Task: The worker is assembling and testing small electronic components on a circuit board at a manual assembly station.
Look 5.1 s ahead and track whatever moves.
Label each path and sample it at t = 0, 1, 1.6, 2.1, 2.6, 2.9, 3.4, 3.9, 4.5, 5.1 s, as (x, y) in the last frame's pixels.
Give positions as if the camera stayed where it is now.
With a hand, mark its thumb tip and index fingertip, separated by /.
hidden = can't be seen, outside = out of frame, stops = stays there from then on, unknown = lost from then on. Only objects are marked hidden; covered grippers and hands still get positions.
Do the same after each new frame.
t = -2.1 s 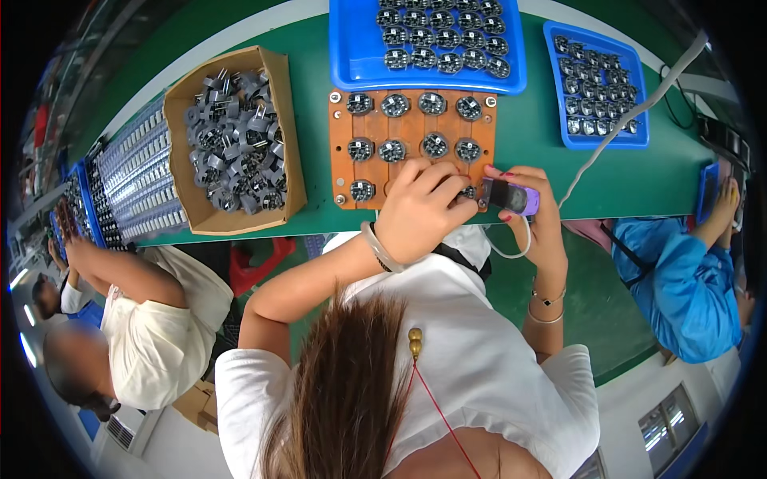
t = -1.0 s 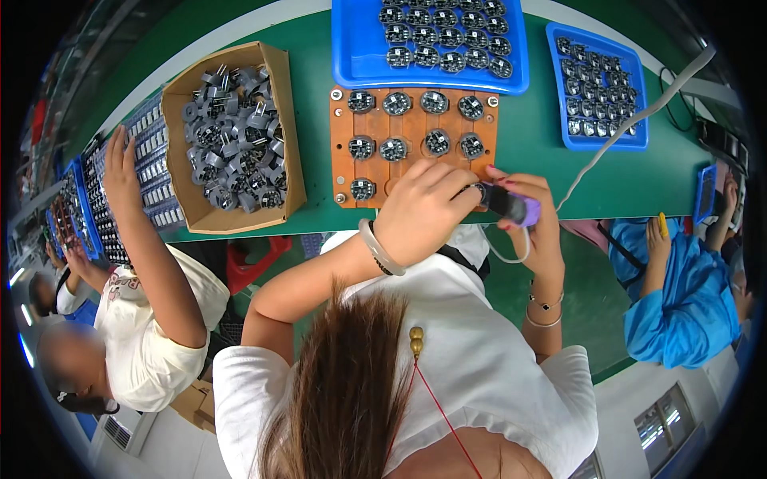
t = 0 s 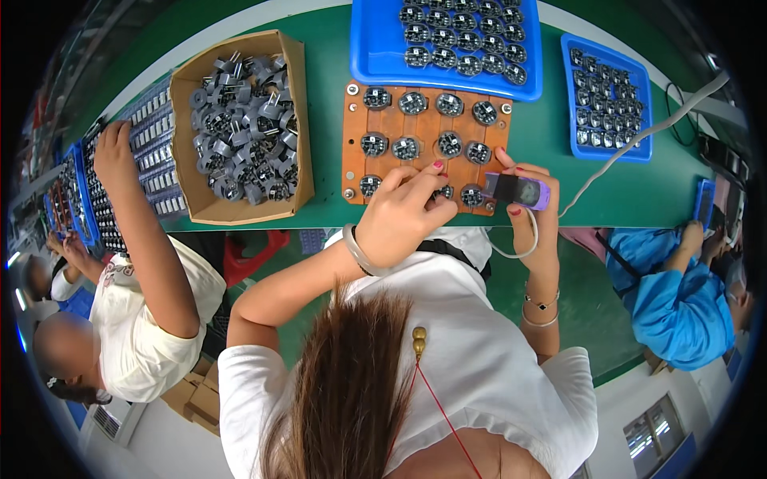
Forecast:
purple corded tester with black tape: (516, 190) (521, 191) (511, 180) (512, 179) (511, 180) (509, 181) (524, 193) (366, 259) (385, 219) (385, 219)
left hand: (434, 208)/(438, 206) (433, 201)/(439, 204) (432, 197)/(439, 198) (435, 198)/(442, 193) (435, 197)/(440, 192) (433, 199)/(440, 196) (440, 202)/(449, 188) (379, 227)/(369, 227) (400, 201)/(373, 201) (395, 201)/(373, 201)
right hand: (508, 204)/(516, 171) (514, 209)/(531, 176) (506, 202)/(530, 178) (506, 197)/(530, 171) (504, 199)/(528, 171) (500, 200)/(526, 173) (547, 213)/(535, 170) (449, 224)/(455, 183) (453, 195)/(456, 190) (452, 198)/(459, 195)

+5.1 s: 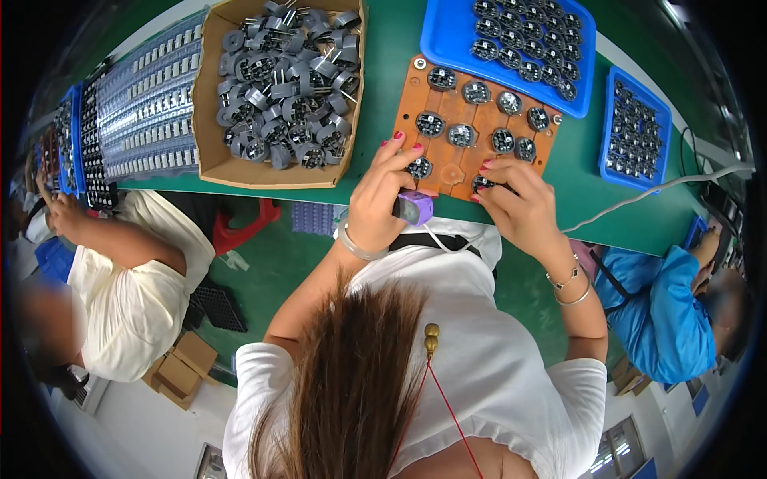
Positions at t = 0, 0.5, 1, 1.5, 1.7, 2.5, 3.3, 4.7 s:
purple corded tester with black tape: (412, 208) (415, 208) (415, 208) (415, 207) (416, 207) (442, 190) (445, 190) (554, 157)
right hand: (482, 197)/(490, 195) (483, 199)/(493, 194) (482, 196)/(493, 195) (480, 198)/(496, 198) (484, 191)/(497, 192) (505, 176)/(509, 163) (508, 180)/(518, 178) (582, 170)/(560, 138)

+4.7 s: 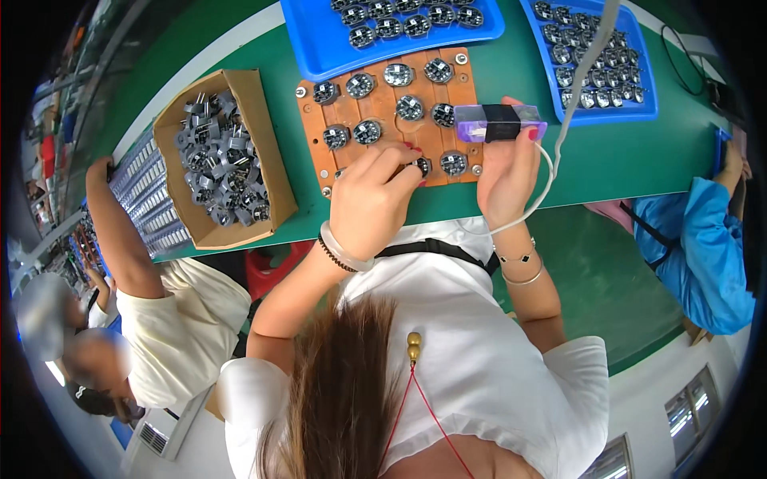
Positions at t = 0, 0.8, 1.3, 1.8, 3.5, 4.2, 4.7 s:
purple corded tester with black tape: (500, 123) (464, 141) (451, 143) (453, 138) (479, 137) (483, 132) (463, 184)
left hand: (411, 182)/(413, 176) (395, 190)/(402, 186) (396, 189)/(400, 188) (394, 191)/(393, 191) (398, 194)/(396, 188) (399, 178)/(402, 172) (409, 206)/(400, 174)
right hand: (536, 126)/(504, 98) (482, 153)/(477, 117) (461, 154)/(468, 120) (463, 148)/(469, 120) (501, 146)/(494, 115) (509, 139)/(502, 114) (439, 215)/(462, 154)

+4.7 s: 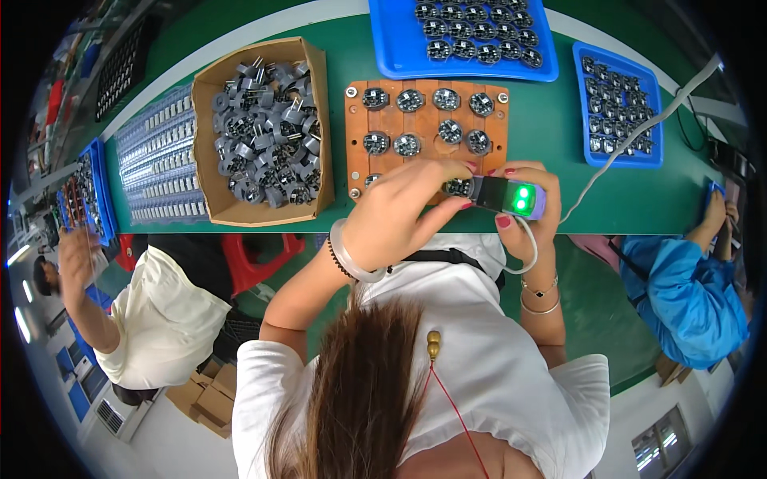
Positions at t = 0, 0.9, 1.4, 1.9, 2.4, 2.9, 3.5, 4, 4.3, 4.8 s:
purple corded tester with black tape: (508, 196) (511, 187) (512, 183) (509, 181) (506, 179) (504, 174) (514, 170) (521, 166) (500, 202) (472, 225)
left hand: (459, 208)/(459, 178) (383, 202)/(382, 182) (397, 198)/(400, 194) (399, 199)/(404, 197) (398, 196)/(402, 196) (400, 197)/(404, 196) (417, 198)/(416, 190) (421, 196)/(421, 192) (418, 211)/(415, 190) (430, 229)/(432, 205)

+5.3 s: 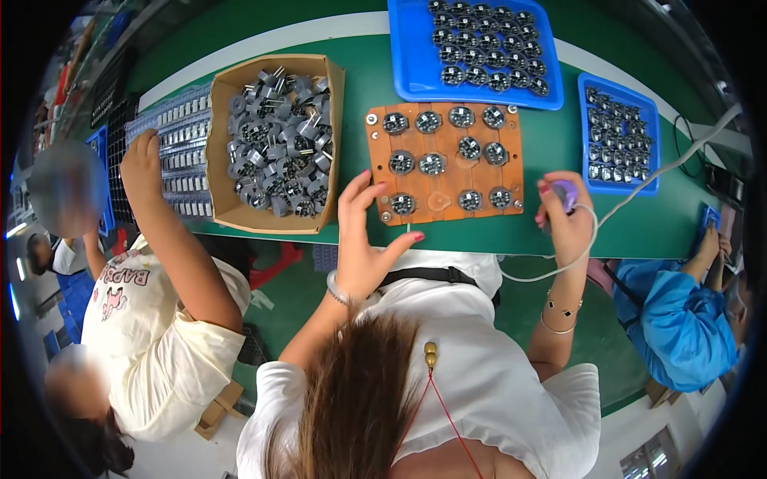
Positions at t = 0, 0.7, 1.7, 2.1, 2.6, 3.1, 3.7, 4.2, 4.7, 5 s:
purple corded tester with black tape: (564, 194) (539, 206) (543, 146) (504, 131) (492, 183) (497, 235) (537, 206) (597, 184) (589, 198) (542, 219)
orange fixture board with round modules: (446, 164) (460, 176) outside outside outside outside stops
large blue tray of round modules: (475, 48) (475, 48) (475, 48) (476, 47) (477, 99) (472, 151) stops
left hand: (414, 229)/(387, 189) (372, 196)/(372, 172) (331, 7)/(352, 2) outside outside (413, 107)/(423, 92) (431, 118)/(437, 103) (520, 193)/(538, 157) (507, 200)/(533, 173) (511, 186)/(539, 160)
right hand: (543, 189)/(546, 179) (519, 204)/(521, 183) (529, 139)/(536, 109) (492, 131)/(496, 105) (488, 186)/(490, 164) (488, 234)/(490, 217) (508, 209)/(521, 186) (570, 173)/(583, 163) (564, 190)/(574, 177) (531, 223)/(540, 187)

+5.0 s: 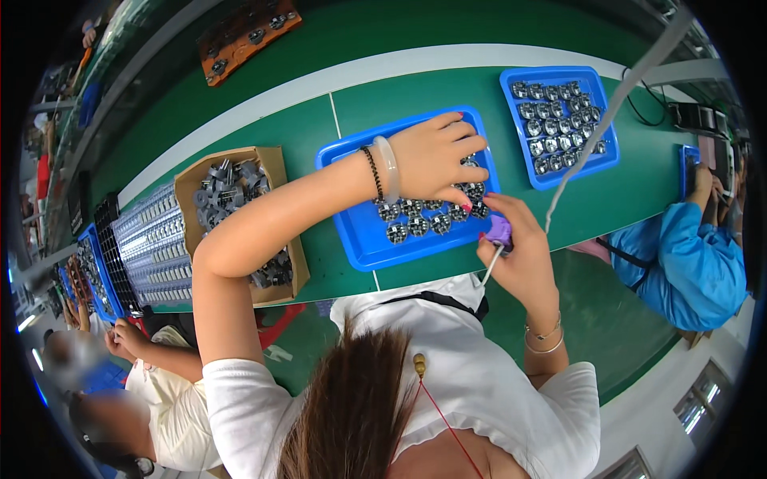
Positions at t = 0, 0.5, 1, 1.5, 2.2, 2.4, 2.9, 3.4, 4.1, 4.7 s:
purple corded tester with black tape: (499, 231) (477, 228) (476, 228) (482, 225) (471, 229) (466, 233) (472, 230) (471, 138) (468, 134) (475, 161)
left hand: (462, 208)/(483, 174) (458, 203)/(478, 179) (454, 201)/(474, 179) (454, 193)/(476, 177) (453, 190)/(474, 177) (448, 191)/(467, 178) (436, 197)/(457, 182) (362, 154)/(382, 130) (429, 153)/(426, 153) (442, 142)/(446, 139)
right hand: (489, 238)/(489, 201) (467, 239)/(477, 196) (467, 239)/(472, 196) (472, 239)/(474, 193) (465, 243)/(462, 199) (460, 246)/(455, 202) (458, 245)/(455, 202) (459, 162)/(463, 124) (459, 153)/(463, 122) (467, 177)/(472, 142)

